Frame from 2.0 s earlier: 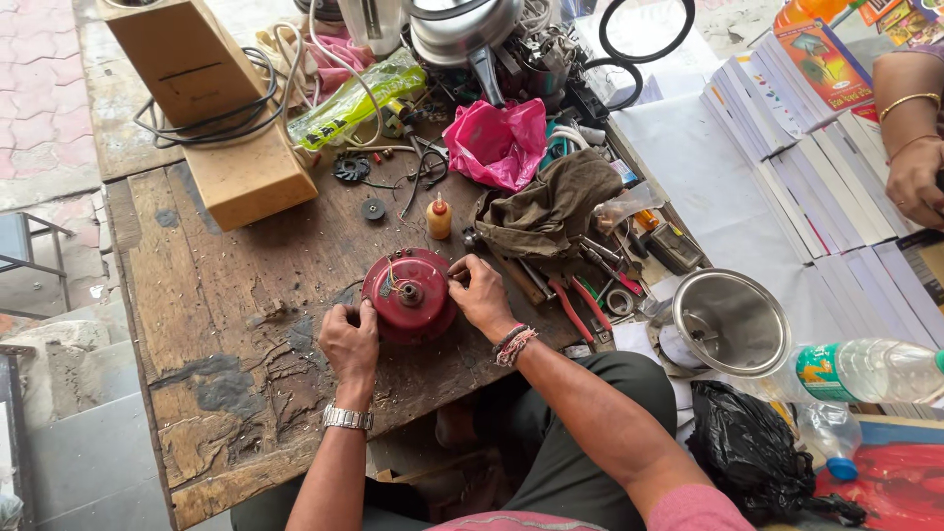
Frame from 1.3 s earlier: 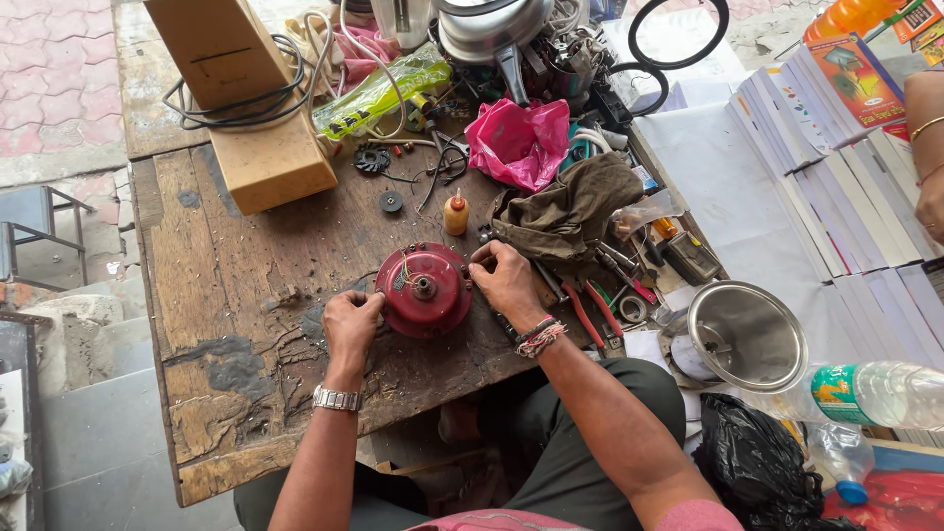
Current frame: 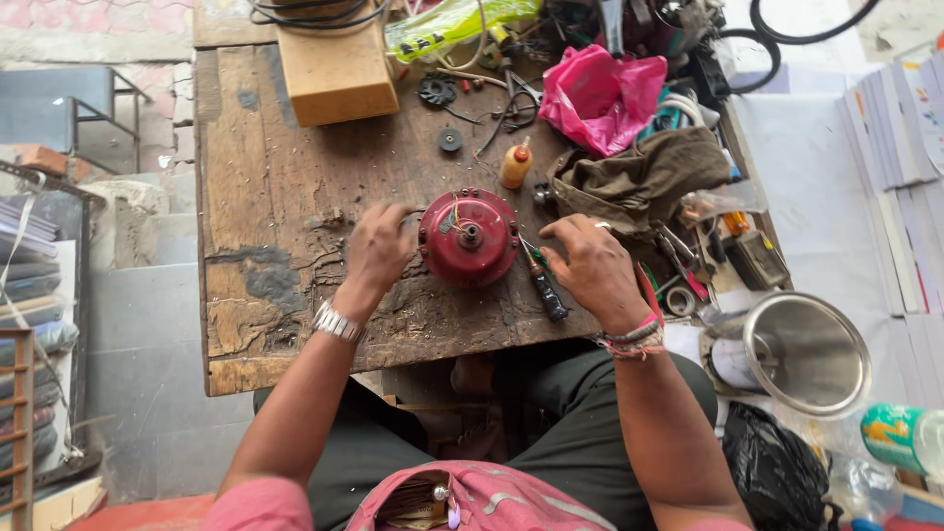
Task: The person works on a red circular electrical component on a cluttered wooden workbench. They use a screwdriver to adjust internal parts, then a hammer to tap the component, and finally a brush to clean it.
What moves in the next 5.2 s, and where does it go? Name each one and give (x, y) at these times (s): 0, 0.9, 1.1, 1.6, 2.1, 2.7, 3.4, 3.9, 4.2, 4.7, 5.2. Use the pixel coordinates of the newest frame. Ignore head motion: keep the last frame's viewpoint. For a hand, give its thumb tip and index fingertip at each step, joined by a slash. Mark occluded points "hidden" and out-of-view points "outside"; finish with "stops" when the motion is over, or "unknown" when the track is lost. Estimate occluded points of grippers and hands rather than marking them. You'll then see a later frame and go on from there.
left hand: (405, 219)/(411, 207) (439, 202)/(436, 199) (427, 225)/(421, 223) (429, 219)/(419, 226) (428, 215)/(415, 218) (422, 218)/(405, 228) (424, 223)/(411, 230) (430, 220)/(431, 215) (431, 219)/(427, 218) (429, 222)/(432, 214) (422, 225)/(411, 213)
right hand: (544, 254)/(548, 236) (506, 263)/(516, 249) (511, 243)/(521, 239) (514, 243)/(523, 233) (512, 242)/(523, 230) (510, 246)/(516, 230) (521, 233)/(526, 225) stops

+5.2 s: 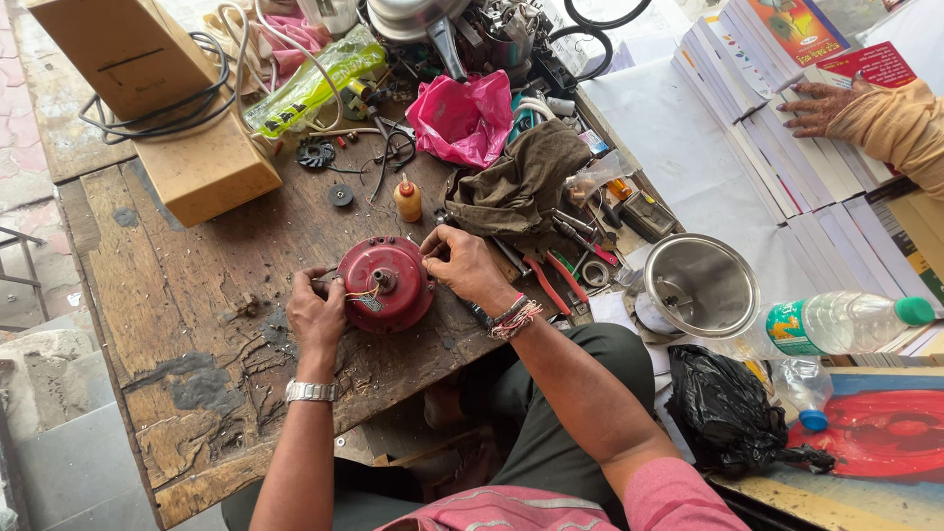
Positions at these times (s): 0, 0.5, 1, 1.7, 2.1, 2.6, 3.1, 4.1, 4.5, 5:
olive-brown cloth rag: (516, 181) (516, 181) (516, 181) (516, 181) (516, 181) (516, 181) (516, 181) (516, 181) (515, 174) (445, 315)
black-handled screwdriver: (476, 310) (476, 310) (476, 310) (476, 310) (476, 310) (451, 279) (452, 251) (449, 258) (467, 273) (467, 273)
left hand: (337, 281)/(324, 272) (298, 278)/(291, 268) (321, 328)/(325, 321) (343, 275)/(333, 276) (341, 273)/(340, 264) (341, 269)/(342, 262) (391, 292)/(374, 270) (339, 320)/(350, 331) (300, 322)/(328, 321) (371, 322)/(388, 303)
right hand: (424, 260)/(426, 251) (421, 254)/(424, 248) (403, 283)/(398, 272) (442, 264)/(439, 250) (444, 269)/(442, 254) (468, 314)/(475, 283) (485, 280)/(490, 263) (469, 273)/(481, 256) (514, 191)/(519, 178) (401, 359)/(371, 314)

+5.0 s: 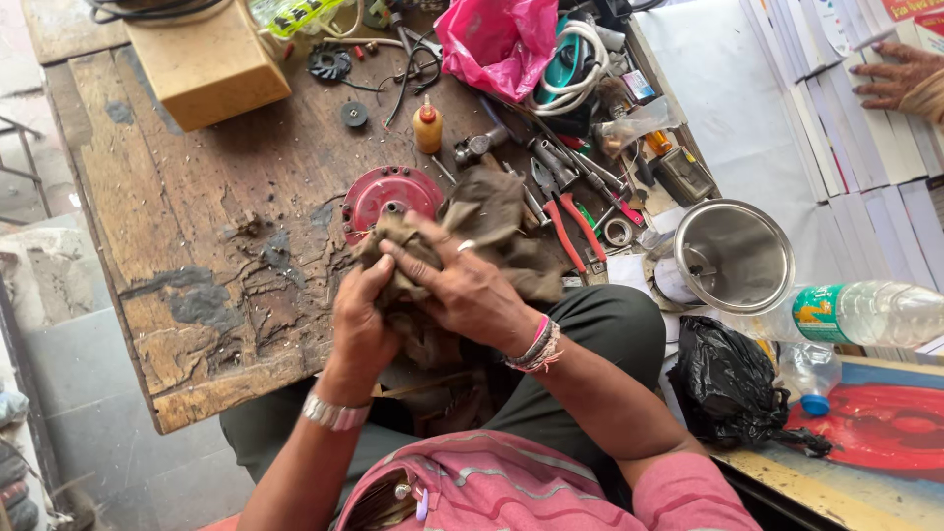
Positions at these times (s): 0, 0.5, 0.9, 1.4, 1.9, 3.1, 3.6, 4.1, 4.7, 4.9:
olive-brown cloth rag: (460, 258) (470, 237) (434, 252) (381, 310) (258, 313) (254, 312) (254, 308) (242, 313) stops
small paintbrush: hidden hidden hidden hidden hidden (410, 300) (397, 256) (406, 267) (472, 155) (385, 367)
left hand: (380, 256)/(399, 238) (411, 275)/(431, 243) (415, 248)/(421, 226) (350, 312)/(350, 286) (235, 323)/(223, 288) (236, 308)/(222, 279) (223, 306)/(216, 280) (215, 317)/(208, 286) (210, 311)/(205, 288) (219, 308)/(213, 287)
right hand: (408, 298)/(382, 248) (525, 208)/(510, 195) (615, 124)/(602, 122) (644, 141)/(664, 126) (603, 203)/(607, 178) (442, 303)/(426, 274) (436, 306)/(410, 278) (447, 292)/(434, 268) (491, 222)/(498, 215) (435, 371)/(425, 348)

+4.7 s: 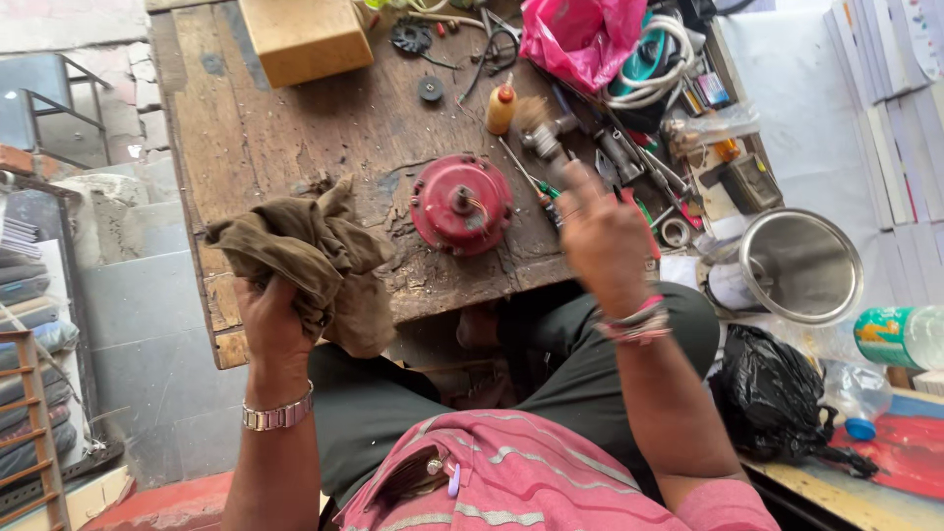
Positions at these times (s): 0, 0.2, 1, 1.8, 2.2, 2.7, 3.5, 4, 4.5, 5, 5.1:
olive-brown cloth rag: (307, 261) (308, 263) (310, 250) (586, 169) (835, 203) (612, 85) stops
small paintbrush: (546, 142) (432, 339) (490, 260) (657, 153) stops
left hand: (289, 258)/(285, 236) (298, 256)/(294, 236) (217, 247)/(251, 223) (585, 189)/(579, 140) (511, 296)/(518, 265) (497, 231)/(443, 168) (419, 206)/(410, 199) (485, 212)/(465, 136) (455, 245)/(444, 127) (452, 243)/(443, 121) (451, 244)/(439, 120)
right hand: (557, 209)/(564, 202) (483, 347)/(474, 324) (530, 287)/(523, 262) (618, 177)/(608, 147) (758, 131)/(771, 112) (581, 174)/(584, 154) (469, 200)/(467, 177) (504, 176)/(498, 177) (517, 181)/(512, 179) (571, 160)/(576, 150) (568, 172)/(578, 154)

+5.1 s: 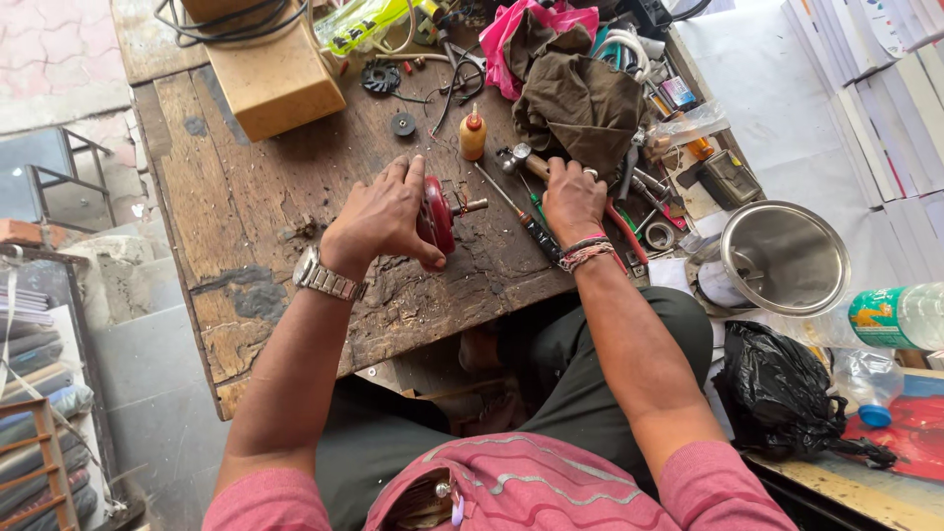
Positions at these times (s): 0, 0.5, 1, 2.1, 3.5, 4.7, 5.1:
red round motor housing: (435, 215) (427, 214) (430, 216) (407, 219) (390, 225) (373, 219) (412, 241)
wooden-handled ball-peen hammer: (534, 167) (644, 155) (657, 153) (585, 183) (523, 190) stops
left hand: (437, 272)/(412, 154) (436, 268)/(400, 158) (443, 269)/(410, 162) (417, 274)/(374, 166) (358, 191)/(352, 180) (349, 176)/(331, 141) (390, 220)/(380, 188)
right hand: (549, 187)/(556, 169) (634, 171)/(625, 162) (644, 175)/(627, 175) (582, 198)/(563, 216) (517, 230)/(514, 232) (512, 223)/(516, 234) (511, 223)/(509, 226)

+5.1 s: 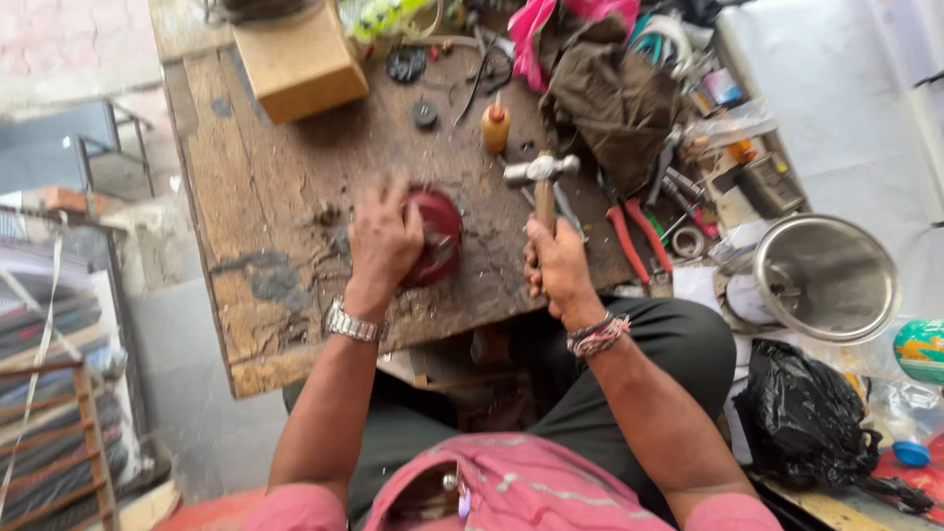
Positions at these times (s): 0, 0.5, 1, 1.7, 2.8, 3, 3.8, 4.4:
red round motor housing: (428, 236) (447, 269) (425, 216) (426, 215) (390, 226) (396, 223) (472, 231) (435, 210)
wooden-handled ball-peen hammer: (544, 195) (555, 188) (560, 182) (531, 208) (524, 195) (548, 196) (566, 182) (563, 190)
left hand: (407, 212)/(398, 179) (433, 252)/(401, 232) (434, 199)/(384, 177) (434, 184)/(411, 167) (392, 180)/(359, 149) (394, 192)/(365, 161) (465, 214)/(424, 186) (446, 194)/(405, 142)
right hand: (531, 222)/(529, 225) (541, 218)/(535, 216) (547, 209)/(545, 215) (528, 234)/(525, 236) (519, 230)/(517, 231) (535, 216)/(538, 230) (549, 212)/(545, 216) (558, 215)/(545, 222)

